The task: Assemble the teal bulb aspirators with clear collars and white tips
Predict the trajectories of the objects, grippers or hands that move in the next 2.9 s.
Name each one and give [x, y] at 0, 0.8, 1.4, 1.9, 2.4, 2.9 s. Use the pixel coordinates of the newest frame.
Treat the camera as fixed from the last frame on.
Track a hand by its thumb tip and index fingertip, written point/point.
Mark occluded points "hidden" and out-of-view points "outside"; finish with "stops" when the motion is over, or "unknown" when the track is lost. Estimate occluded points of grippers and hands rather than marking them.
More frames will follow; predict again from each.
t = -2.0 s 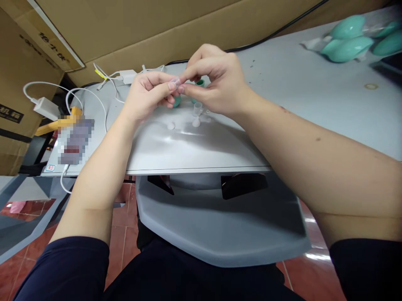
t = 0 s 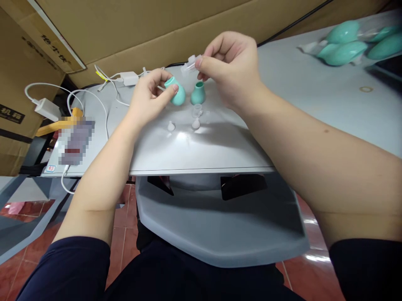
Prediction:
small teal bulb: [176, 91] [168, 87] [167, 86] [165, 85] [164, 89] [166, 90]
clear plastic collar: [192, 63] [196, 60] [187, 68] [185, 72] [183, 82] [183, 85]
left hand: [177, 87]/[173, 85] [176, 81]/[176, 82] [177, 87]/[174, 86] [177, 87]/[172, 81] [178, 94]/[173, 85] [178, 98]/[175, 86]
right hand: [185, 58]/[206, 62] [200, 52]/[202, 53] [185, 64]/[191, 59] [179, 82]/[186, 68] [184, 87]/[185, 78] [178, 90]/[187, 79]

